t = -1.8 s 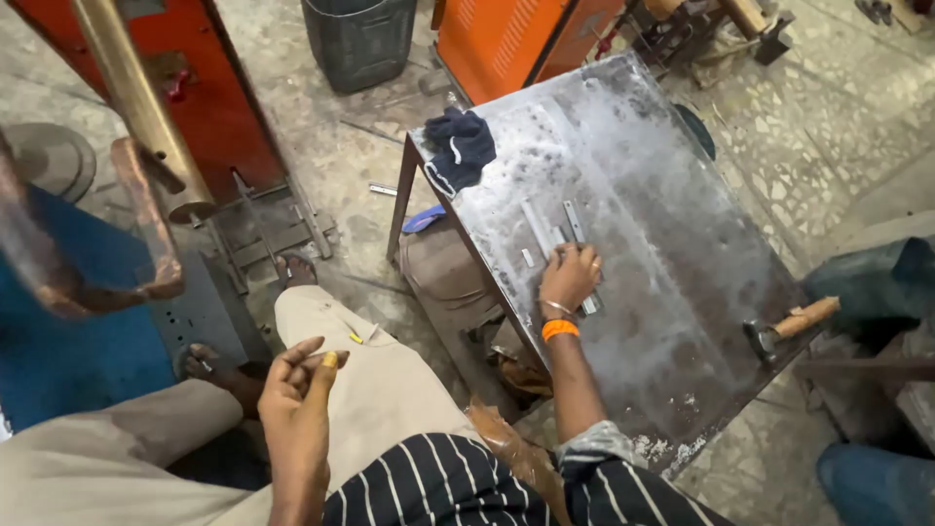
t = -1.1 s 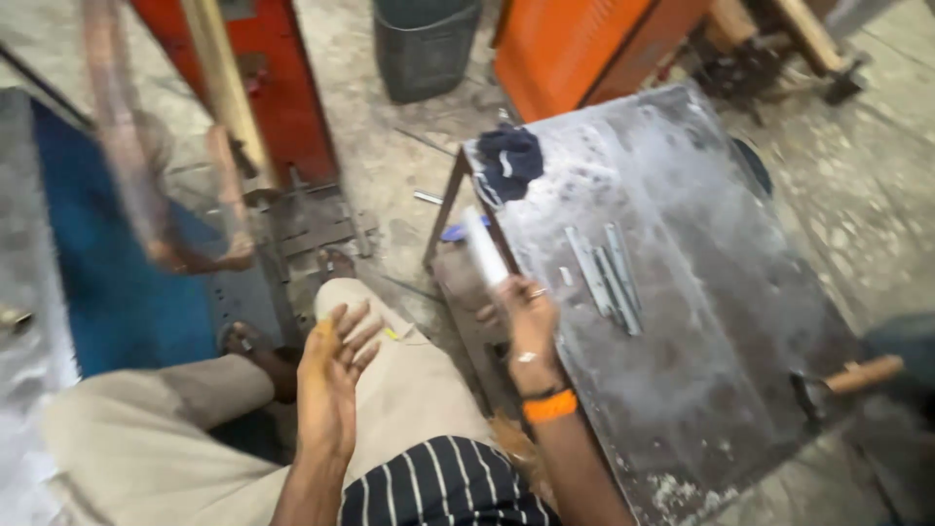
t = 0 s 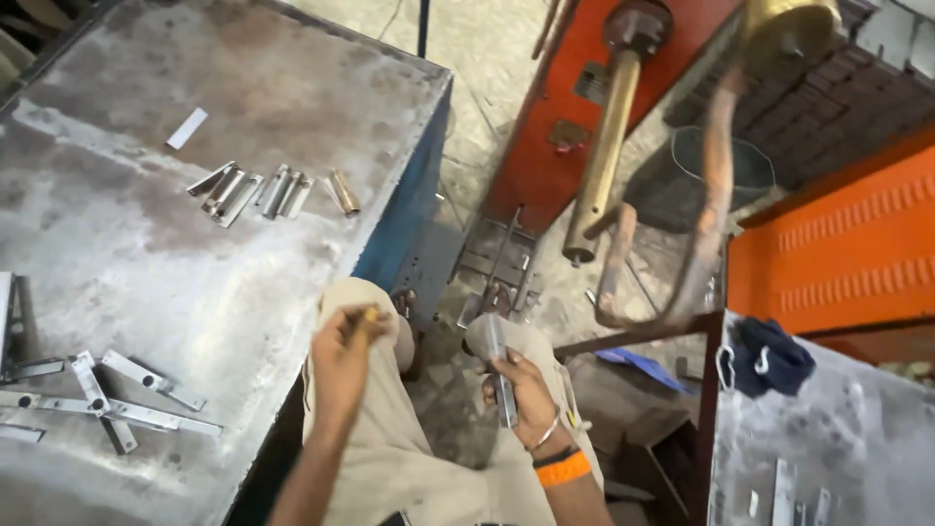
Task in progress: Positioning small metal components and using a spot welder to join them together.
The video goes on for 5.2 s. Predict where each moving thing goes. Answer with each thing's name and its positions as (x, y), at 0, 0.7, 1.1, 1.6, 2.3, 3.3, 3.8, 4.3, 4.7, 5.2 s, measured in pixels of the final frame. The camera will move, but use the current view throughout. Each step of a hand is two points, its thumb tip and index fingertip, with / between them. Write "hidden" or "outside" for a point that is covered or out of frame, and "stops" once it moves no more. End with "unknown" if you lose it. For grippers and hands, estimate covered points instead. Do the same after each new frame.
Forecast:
long metal channel strip: (500, 371) (481, 366) (465, 361) (485, 365) (516, 373) (532, 347) (555, 344) (563, 350) (560, 345) (551, 339)
short metal bracket: hidden hidden hidden (269, 253) (512, 358) (534, 359) (556, 358) (564, 363) (562, 359) (553, 355)
bunch of short metal brackets: (260, 194) (259, 184) (293, 239) (292, 259) (330, 277) stops
left hand: (370, 315)/(376, 309) (293, 184)/(230, 148) (323, 245)/(276, 218) (310, 260)/(297, 248) (489, 379)/(506, 360) (524, 342)/(552, 336) (556, 355)/(575, 333) (563, 374)/(591, 360) (564, 364)/(587, 338) (549, 345)/(572, 329)
right hand: (496, 358)/(489, 353) (475, 364)/(476, 354) (460, 360)/(458, 349) (481, 366)/(478, 345) (521, 367)/(513, 347) (545, 392)/(544, 348) (560, 403)/(569, 378) (564, 410)/(576, 385) (561, 408)/(573, 382) (553, 402)/(561, 368)

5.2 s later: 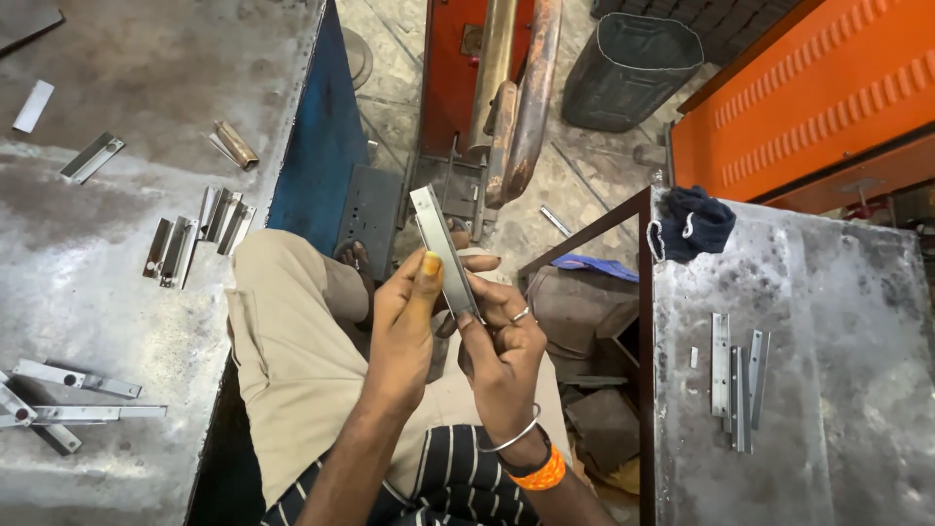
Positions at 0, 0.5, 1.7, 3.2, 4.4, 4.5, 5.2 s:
long metal channel strip: (446, 254) (452, 257) (511, 254) (506, 191) (68, 396) outside hidden
short metal bracket: (450, 269) (457, 270) (513, 266) (506, 204) (77, 400) outside hidden
left hand: (430, 255)/(466, 240) (434, 259)/(479, 261) (500, 252)/(534, 248) (507, 275)/(491, 228) (136, 393)/(117, 399) (53, 418)/outside (491, 309)/(496, 296)
right hand: (464, 316)/(465, 282) (470, 316)/(476, 288) (518, 309)/(526, 282) (505, 268)/(520, 219) (338, 388)/(338, 368) (341, 384)/(342, 363) (566, 311)/(568, 308)

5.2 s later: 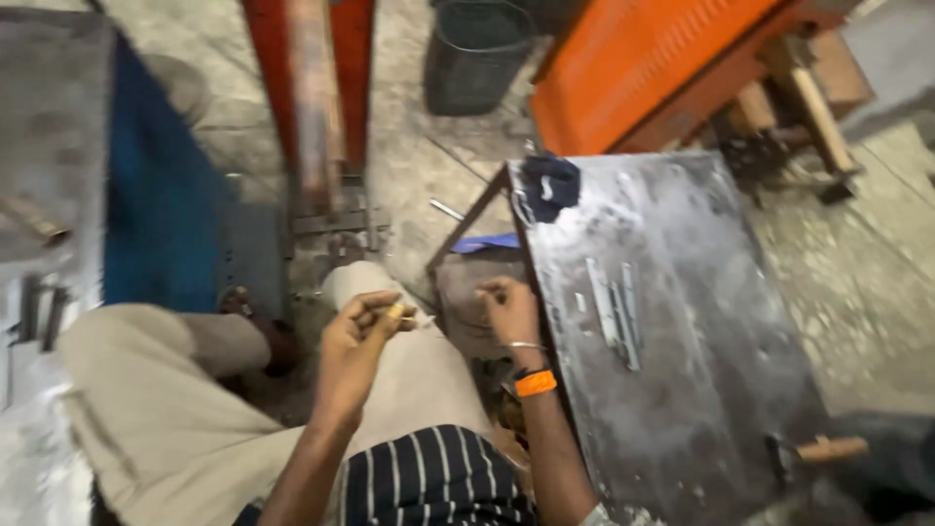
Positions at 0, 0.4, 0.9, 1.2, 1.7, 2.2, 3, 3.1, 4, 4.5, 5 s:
long metal channel strip: (600, 301) (600, 301) (600, 301) (617, 262) (560, 259) (162, 368) (101, 325) (98, 328) (177, 320) (139, 339) (140, 328)
short metal bracket: hidden hidden hidden hidden hidden hidden (46, 332) (42, 336) (281, 320) (268, 326) (298, 311)
left hand: (394, 313)/(397, 298) (433, 313)/(440, 306) (419, 308)/(428, 303) (419, 307)/(429, 300) (415, 304)/(424, 293) (201, 312)/(257, 288) (91, 329)/(83, 333) (88, 333)/(86, 335) (277, 334)/(280, 314) (242, 314)/(279, 281) (264, 314)/(318, 283)
right hand: (481, 292)/(482, 288) (597, 294)/(611, 289) (601, 274)/(605, 273) (587, 282)/(595, 275) (538, 268)/(547, 259) (295, 382)/(288, 343) (314, 353)/(318, 320) (311, 346)/(309, 323) (328, 325)/(325, 312) (309, 355)/(307, 335) (332, 348)/(335, 335)

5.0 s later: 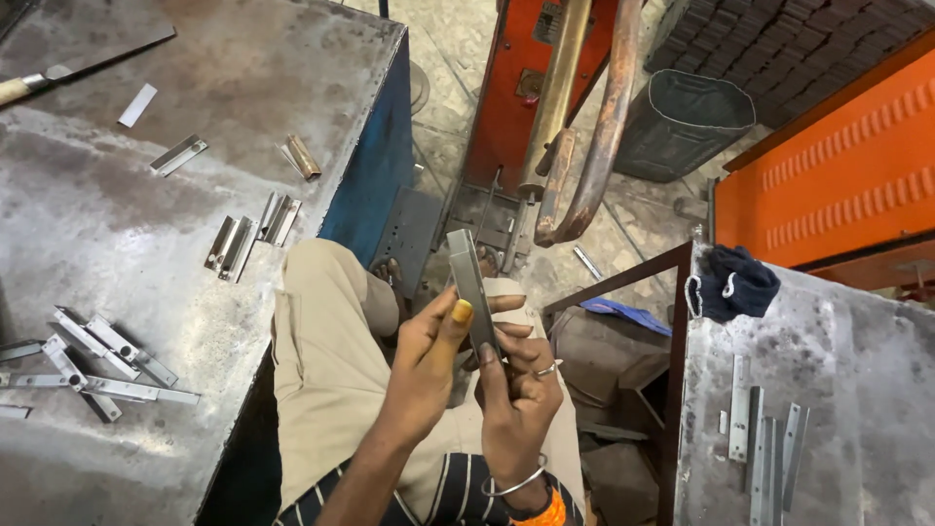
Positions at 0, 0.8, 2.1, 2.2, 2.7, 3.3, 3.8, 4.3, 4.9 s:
long metal channel strip: (473, 295) (482, 295) (560, 272) (562, 268) (561, 276) (569, 199) (561, 267) (570, 225) (559, 232)
short metal bracket: (476, 308) (485, 308) (561, 285) (564, 281) (563, 289) (569, 213) (562, 281) (570, 239) (560, 245)
left hand: (464, 303)/(501, 291) (470, 303)/(510, 291) (551, 268)/(524, 230) (551, 267)/(526, 229) (549, 260)/(526, 226) (561, 274)/(551, 232) (562, 328)/(547, 284) (510, 286)/(514, 253) (501, 278)/(522, 257)
right hand: (486, 352)/(493, 341) (491, 354)/(503, 345) (563, 325)/(573, 322) (562, 321)/(574, 320) (555, 342)/(574, 312) (554, 267)/(577, 232) (558, 326)/(573, 292) (555, 290)/(579, 261) (550, 299)/(572, 272)

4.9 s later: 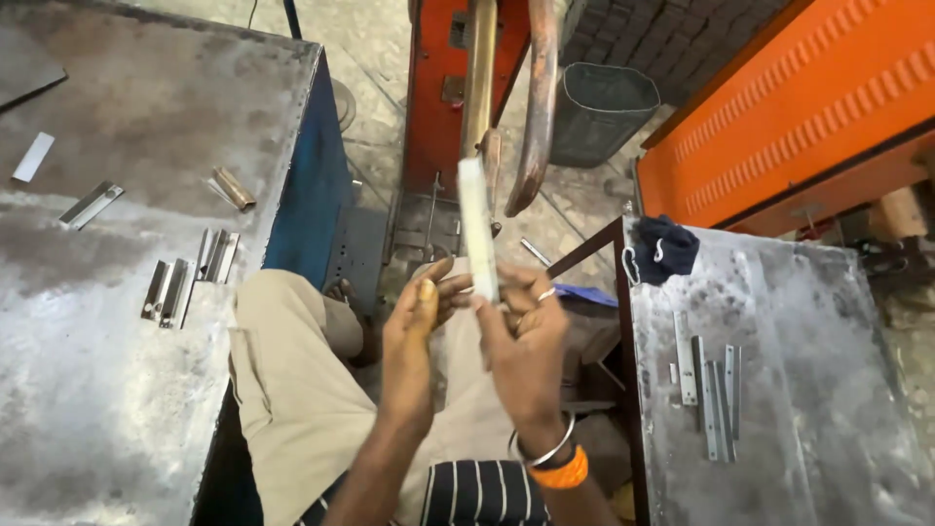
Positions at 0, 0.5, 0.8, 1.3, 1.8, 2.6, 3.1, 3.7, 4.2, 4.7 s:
long metal channel strip: (478, 231) (191, 350) (41, 462) hidden hidden outside stops
long metal channel strip: (685, 358) (685, 358) (685, 358) (685, 358) (664, 341) (422, 330) (406, 324) (361, 338) stops
short metal bracket: (481, 244) (193, 356) (35, 457) hidden hidden outside stops
left hand: (427, 285)/(449, 260) (226, 353)/(210, 363) (28, 439)/outside (481, 357)/(476, 327) (492, 371)/(492, 355) (369, 311)/(420, 291) (333, 303)/(340, 290) (206, 275)/(194, 272) (196, 304)/(189, 302) (225, 309)/(199, 292)
right hand: (478, 298)/(496, 269) (373, 367)/(376, 354) (374, 377)/(377, 362) (562, 347)/(572, 354) (665, 356)/(671, 359) (445, 355)/(442, 325) (421, 356)/(426, 323) (397, 382)/(400, 349) (397, 372)/(400, 340) (399, 374)/(402, 341)

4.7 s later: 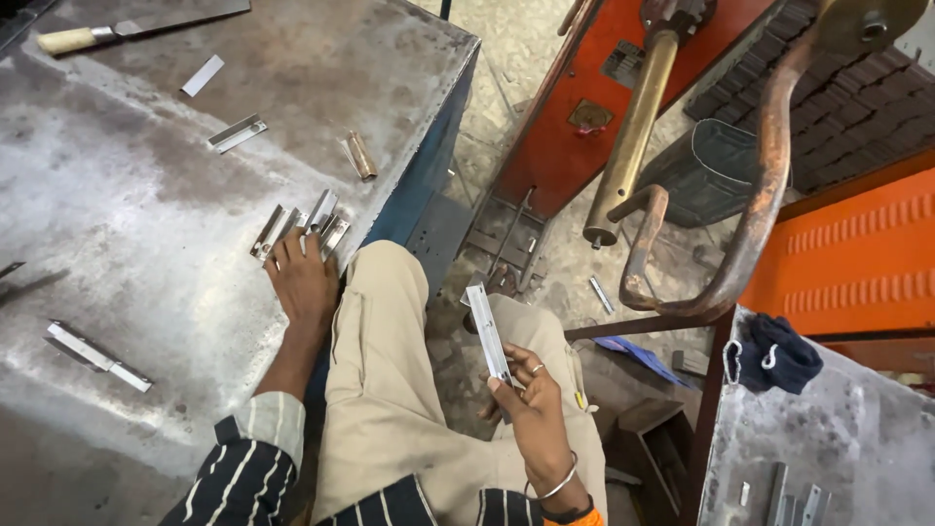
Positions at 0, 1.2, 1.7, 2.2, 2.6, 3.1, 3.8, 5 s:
long metal channel strip: (488, 338) (497, 341) (516, 330) (531, 343) (529, 331) (565, 335) (579, 336) (598, 342)
short metal bracket: hidden (310, 246) (466, 360) (485, 346) (500, 335) (531, 338) (544, 339) (554, 341)
left hand: (332, 259)/(316, 237) (326, 252)/(311, 252) (457, 350)/(462, 348) (490, 339)/(475, 297) (497, 322)/(515, 307) (532, 333)/(553, 311) (545, 341)/(572, 340) (550, 324)/(573, 316)
right hand: (491, 382)/(499, 348) (498, 381)/(503, 351) (515, 360)/(515, 339) (522, 367)/(524, 348) (508, 380)/(507, 348) (533, 383)/(534, 359) (545, 386)/(550, 366) (546, 395)/(559, 358)

